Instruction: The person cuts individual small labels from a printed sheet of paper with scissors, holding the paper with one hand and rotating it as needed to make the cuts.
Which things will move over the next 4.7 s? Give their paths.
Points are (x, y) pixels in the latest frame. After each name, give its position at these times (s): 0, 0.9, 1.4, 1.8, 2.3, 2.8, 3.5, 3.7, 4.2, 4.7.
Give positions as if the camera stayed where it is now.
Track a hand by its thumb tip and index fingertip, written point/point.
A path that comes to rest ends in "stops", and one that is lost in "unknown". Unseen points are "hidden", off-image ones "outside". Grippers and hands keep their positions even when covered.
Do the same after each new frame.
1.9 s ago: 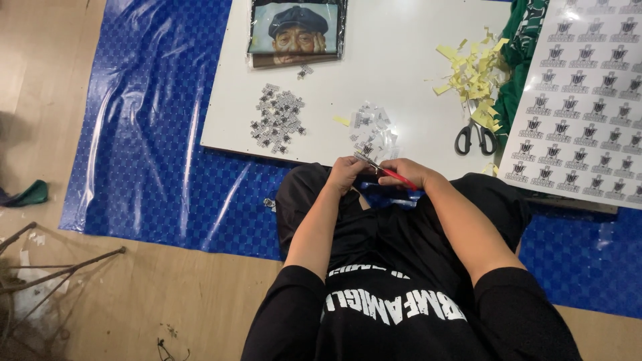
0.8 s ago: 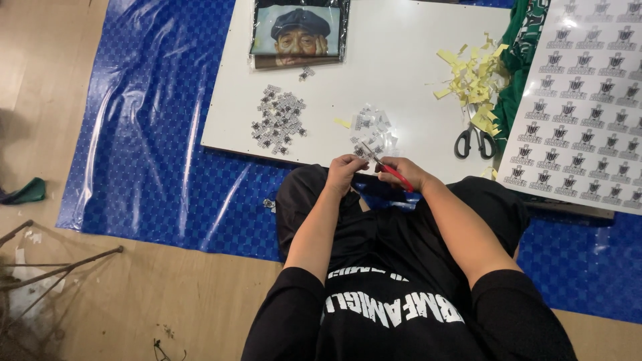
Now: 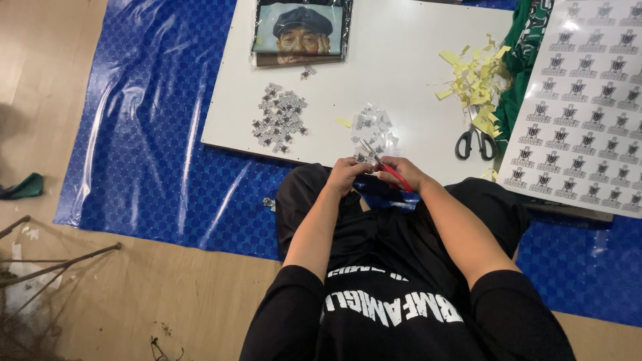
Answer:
left hand: (371, 168)/(367, 167) (370, 171)/(367, 168) (368, 164)/(363, 166) (361, 156)/(358, 158) (363, 157)/(360, 160) (366, 159)/(361, 162) stops

